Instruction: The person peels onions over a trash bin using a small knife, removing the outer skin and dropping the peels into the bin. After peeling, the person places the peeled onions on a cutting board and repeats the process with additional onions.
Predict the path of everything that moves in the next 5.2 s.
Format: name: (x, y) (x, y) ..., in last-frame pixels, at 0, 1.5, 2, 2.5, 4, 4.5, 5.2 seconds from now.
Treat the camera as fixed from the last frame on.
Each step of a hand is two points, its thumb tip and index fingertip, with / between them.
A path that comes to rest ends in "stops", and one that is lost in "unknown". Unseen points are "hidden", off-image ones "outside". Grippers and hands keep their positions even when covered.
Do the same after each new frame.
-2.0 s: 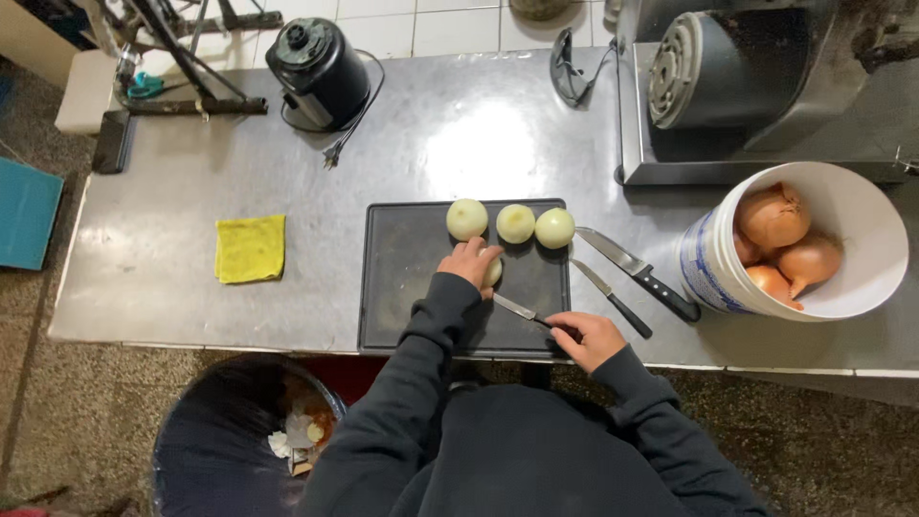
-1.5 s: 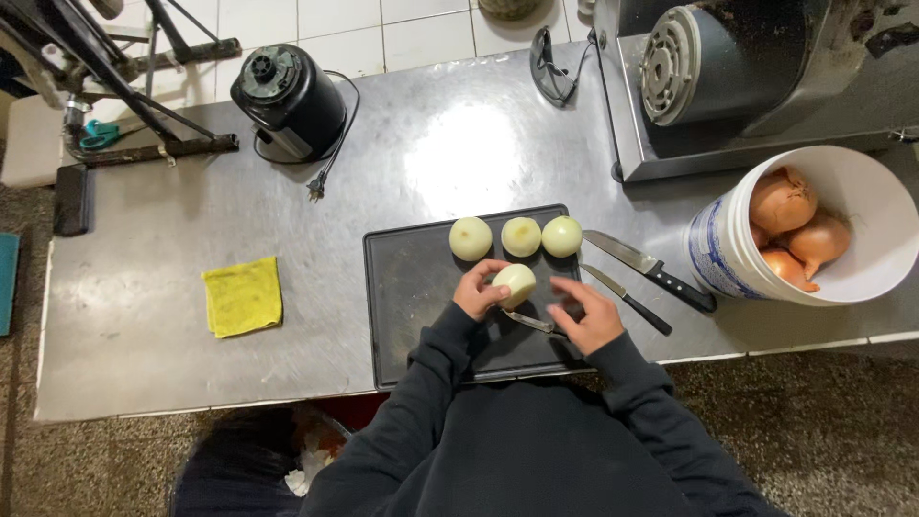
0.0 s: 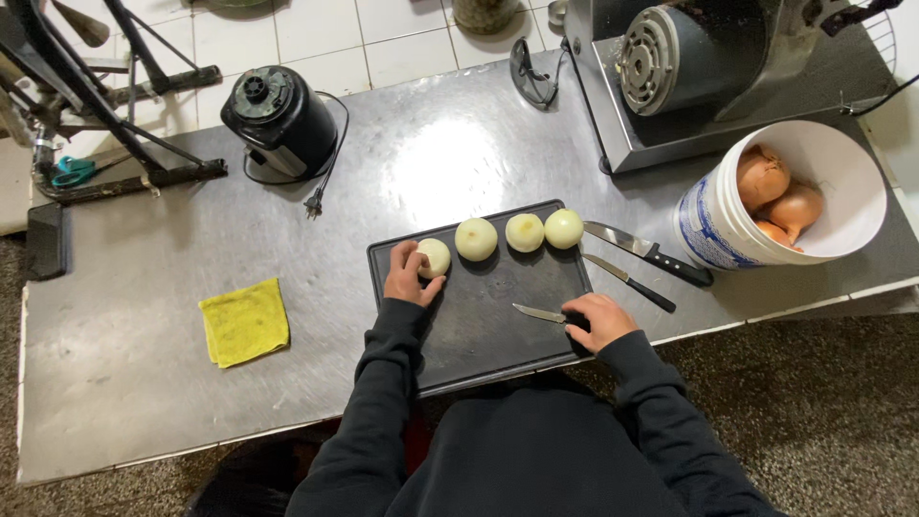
small black-handled knife: (557, 317) (579, 266) (579, 266) (579, 266) outside outside outside
brown-skinned onion: hidden (755, 214) (756, 215) (757, 216) outside outside outside
left hand: (442, 278)/(423, 266) (753, 221)/(756, 207) (717, 263)/(727, 243) (752, 243)/(777, 194) outside outside outside
right hand: (569, 324)/(564, 307) (703, 321)/(696, 319) (701, 330)/(692, 329) (693, 323)/(688, 324) (360, 495)/(331, 491) outside outside

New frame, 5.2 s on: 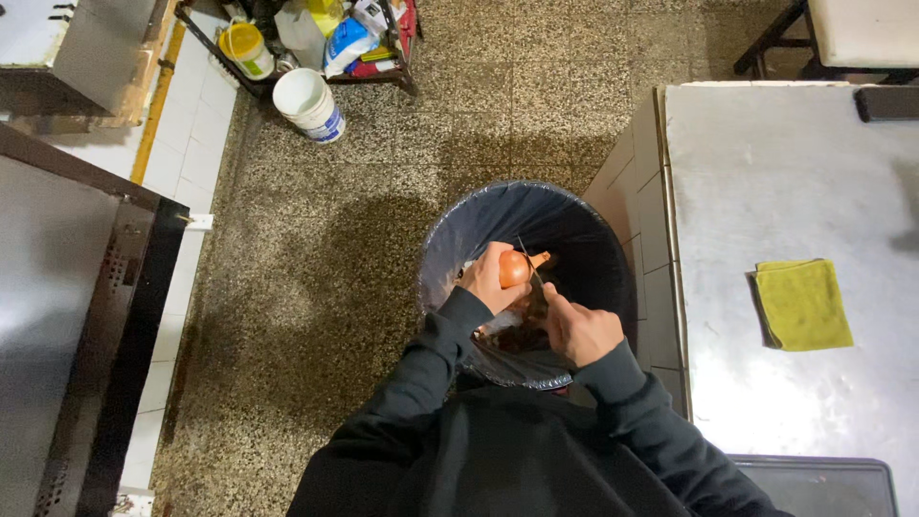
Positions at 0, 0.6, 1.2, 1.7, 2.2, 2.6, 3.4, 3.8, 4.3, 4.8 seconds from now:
small black-handled knife: (537, 280) (537, 279) (548, 282) (552, 281) (571, 277) (585, 260) (579, 259) (566, 268) (556, 277) (560, 280)
left hand: (526, 288)/(510, 249) (530, 285)/(507, 245) (538, 285)/(515, 247) (543, 287)/(521, 248) (537, 274)/(511, 234) (536, 287)/(523, 246) (509, 260)/(504, 249) (542, 285)/(522, 239) stops
right hand: (556, 318)/(547, 294) (554, 318)/(543, 289) (558, 319)/(551, 291) (561, 314)/(554, 289) (580, 308)/(576, 280) (576, 282)/(574, 274) (563, 278)/(571, 263) (575, 307)/(570, 277) (568, 317)/(558, 289) (576, 325)/(562, 299)

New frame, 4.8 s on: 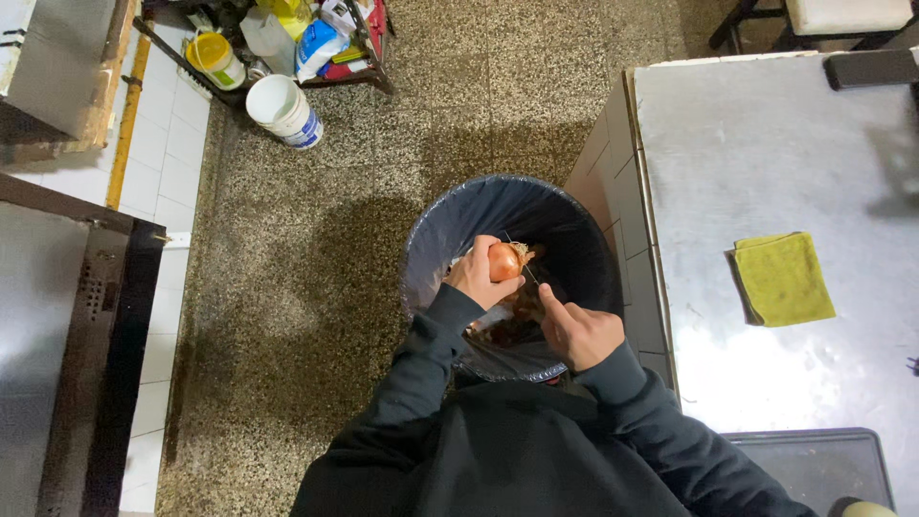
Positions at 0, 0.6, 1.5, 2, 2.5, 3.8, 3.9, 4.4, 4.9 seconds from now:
small black-handled knife: (531, 274) (532, 284) (533, 275) (534, 278) (533, 272) (542, 287) (541, 282) (545, 271) (560, 245)
brown-skinned onion: (503, 263) (504, 265) (509, 266) (511, 265) (515, 270) (517, 275) (517, 271) stops
left hand: (521, 282)/(497, 245) (518, 286)/(498, 248) (519, 285)/(502, 249) (521, 285)/(505, 250) (519, 287)/(509, 252) (534, 292)/(512, 257) (534, 289)/(511, 254) (533, 280)/(508, 241) (527, 286)/(512, 237)
right hand: (557, 316)/(540, 291) (556, 323)/(539, 300) (554, 316)/(540, 292) (553, 317)/(540, 292) (554, 312)/(542, 288) (562, 333)/(550, 300) (558, 327)/(549, 295) (559, 312)/(555, 283) (552, 264)/(549, 264)

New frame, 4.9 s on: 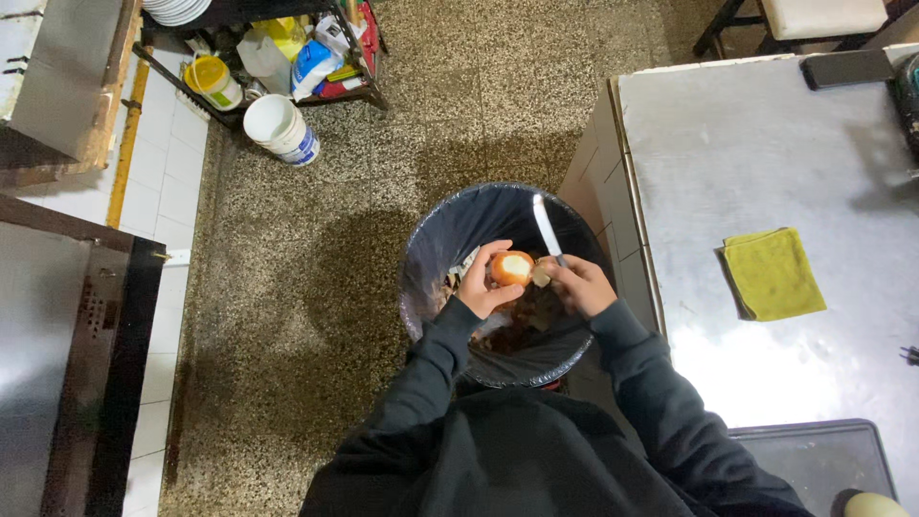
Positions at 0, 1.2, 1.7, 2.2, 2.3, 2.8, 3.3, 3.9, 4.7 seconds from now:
small black-handled knife: (554, 247) (562, 256) (540, 275) (525, 265) (524, 266) (526, 264) (535, 263) (529, 273) (564, 256)
left hand: (524, 288)/(507, 241) (512, 287)/(502, 245) (520, 288)/(515, 252) (509, 284)/(506, 249) (508, 285)/(505, 249) (515, 277)/(510, 247) (515, 264)/(515, 249) (499, 253)/(519, 261) (521, 282)/(510, 246)
right hand: (547, 266)/(544, 266) (552, 279)/(563, 272) (551, 298)/(548, 281) (548, 301)/(537, 275) (548, 300)/(535, 273) (544, 303)/(532, 275) (544, 308)/(541, 280) (535, 316)/(534, 288) (523, 288)/(546, 265)

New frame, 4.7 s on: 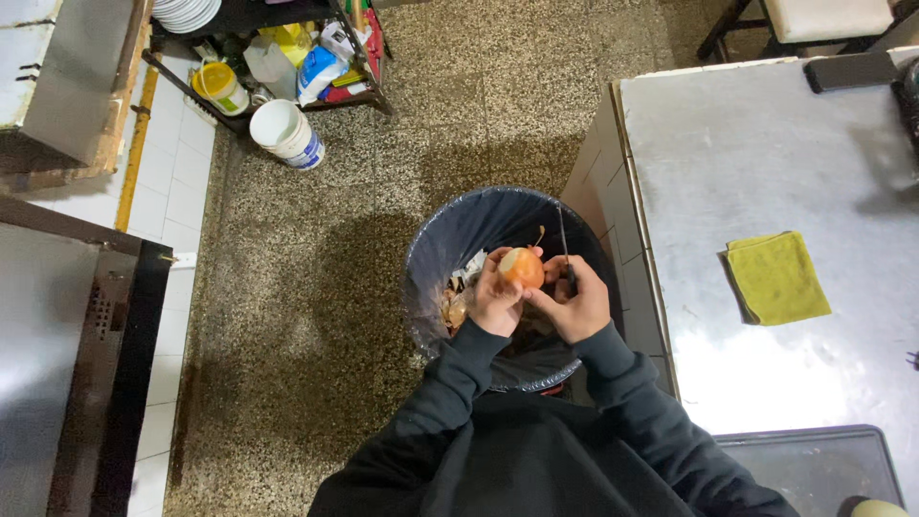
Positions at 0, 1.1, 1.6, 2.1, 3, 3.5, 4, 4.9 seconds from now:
small black-handled knife: (566, 257) (558, 261) (564, 249) (553, 236) (548, 239) (543, 240) stops
left hand: (523, 283)/(512, 247) (537, 304)/(508, 248) (512, 277)/(502, 236) (538, 299)/(525, 247) (526, 297)/(515, 248) (508, 285)/(517, 249) (502, 278)/(513, 244) (496, 279)/(503, 236)
right hand: (525, 289)/(548, 267) (530, 287)/(543, 268) (554, 285)/(549, 257) (534, 286)/(541, 259) (534, 266)/(532, 253) (531, 269)/(534, 269) (530, 265)/(534, 262) (522, 285)/(532, 254)

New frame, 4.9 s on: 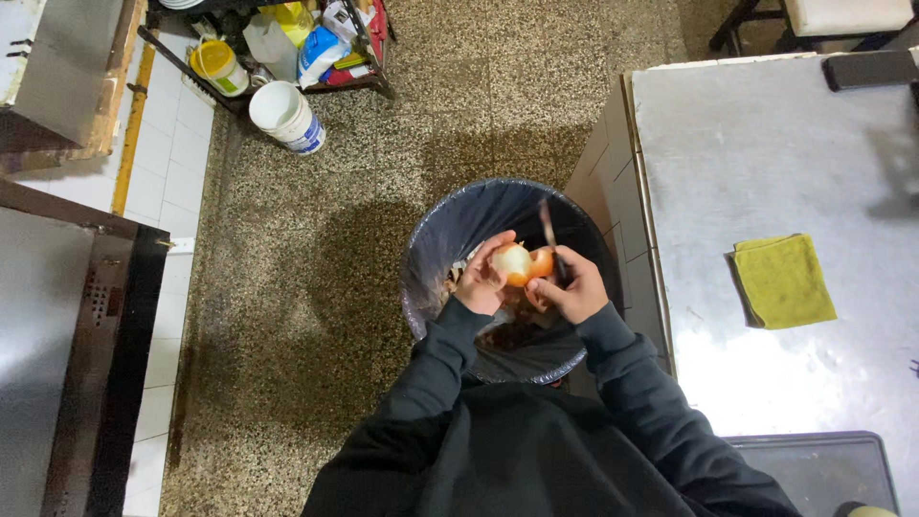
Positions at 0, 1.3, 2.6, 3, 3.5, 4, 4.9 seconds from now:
small black-handled knife: (551, 244) (562, 231) (562, 225) (562, 212) (575, 224) (587, 235) (543, 257)
brown-skinned onion: (511, 264) (519, 263) (520, 265) (528, 277) (526, 274) (496, 262) (524, 269)
left hand: (500, 276)/(508, 232) (536, 283)/(514, 241) (534, 259)/(517, 242) (514, 259)/(538, 256) (547, 280)/(535, 254) (485, 266)/(499, 241) (528, 255)/(519, 249)
right hand: (527, 283)/(537, 251) (529, 276)/(541, 249) (545, 264)/(546, 268) (548, 260)/(548, 251) (559, 256)/(558, 251) (550, 273)/(567, 253) (539, 281)/(545, 259)

